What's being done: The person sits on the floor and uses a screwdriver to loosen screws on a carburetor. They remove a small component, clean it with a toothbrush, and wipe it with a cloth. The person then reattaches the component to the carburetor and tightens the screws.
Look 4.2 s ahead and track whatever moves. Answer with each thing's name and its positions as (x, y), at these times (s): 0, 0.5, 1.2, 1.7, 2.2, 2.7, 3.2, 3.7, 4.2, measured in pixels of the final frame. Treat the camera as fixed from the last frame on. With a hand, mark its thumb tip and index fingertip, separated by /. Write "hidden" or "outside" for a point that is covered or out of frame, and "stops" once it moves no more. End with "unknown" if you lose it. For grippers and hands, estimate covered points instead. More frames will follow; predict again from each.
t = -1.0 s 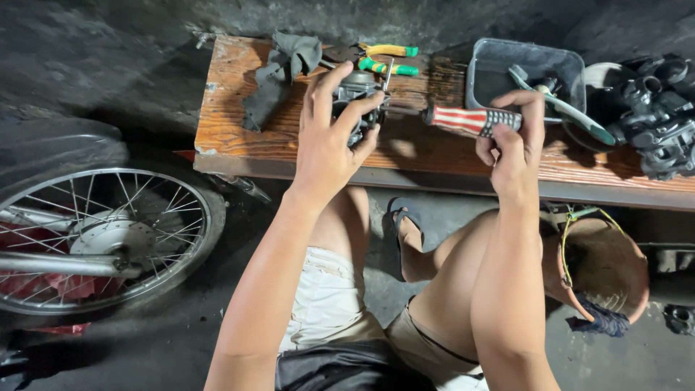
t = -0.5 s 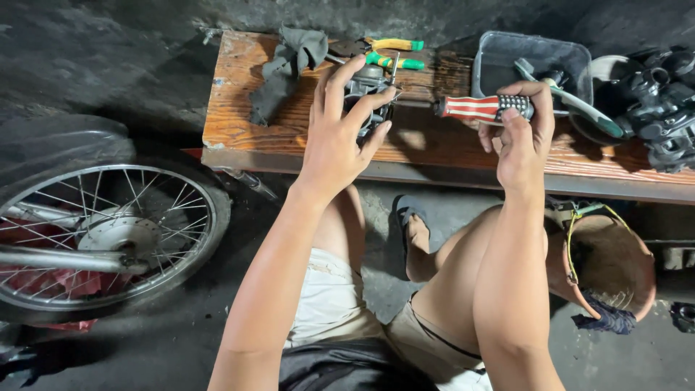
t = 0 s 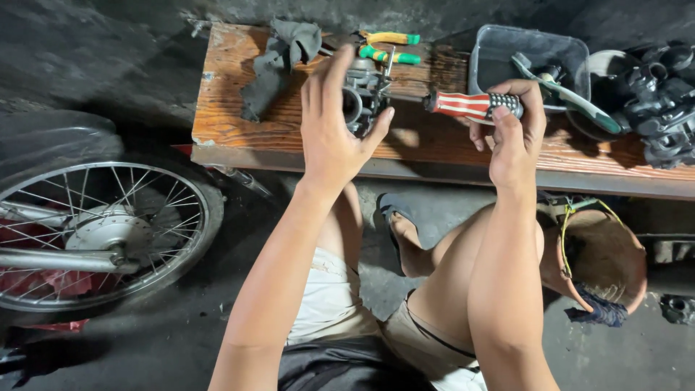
grey metal carburetor: (364, 96) (360, 95) (365, 95) (364, 97) (359, 95) (359, 109) (359, 111) (357, 105) (356, 103)
screwdriver with stars-and-stripes handle: (455, 104) (454, 109) (458, 115) (459, 117) (463, 113) (471, 111) (463, 113) (453, 122) (454, 117)
left hand: (390, 111)/(349, 53) (380, 110)/(359, 63) (386, 110)/(360, 62) (386, 112)/(362, 67) (379, 116)/(348, 63) (368, 134)/(342, 72) (366, 138)/(346, 70) (376, 127)/(347, 72) (377, 124)/(344, 71)
right hand: (501, 111)/(499, 94) (500, 119)/(498, 98) (496, 131)/(500, 106) (504, 118)/(497, 112) (511, 118)/(506, 107) (517, 107)/(510, 106) (504, 109)/(500, 106) (505, 127)/(501, 110) (502, 125)/(498, 109)

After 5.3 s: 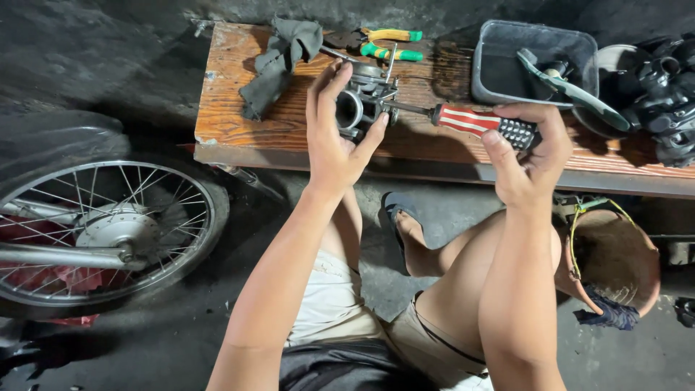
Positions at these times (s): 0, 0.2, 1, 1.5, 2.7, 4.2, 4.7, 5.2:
grey metal carburetor: (362, 101) (333, 99) (312, 96) (330, 98) (339, 97) stops
screwdriver with stars-and-stripes handle: (459, 118) (467, 114) (453, 125) (445, 120) (439, 108) stops
left hand: (384, 119)/(348, 71) (351, 111)/(304, 72) (333, 106)/(276, 79) (359, 109)/(306, 74) (368, 114)/(324, 74) stops
right hand: (493, 137)/(504, 114) (502, 128)/(510, 107) (466, 147)/(474, 113) (446, 134)/(448, 124) (418, 63)/(411, 55) (424, 59)/(424, 45) (434, 68)/(440, 54) (432, 76)/(435, 65)

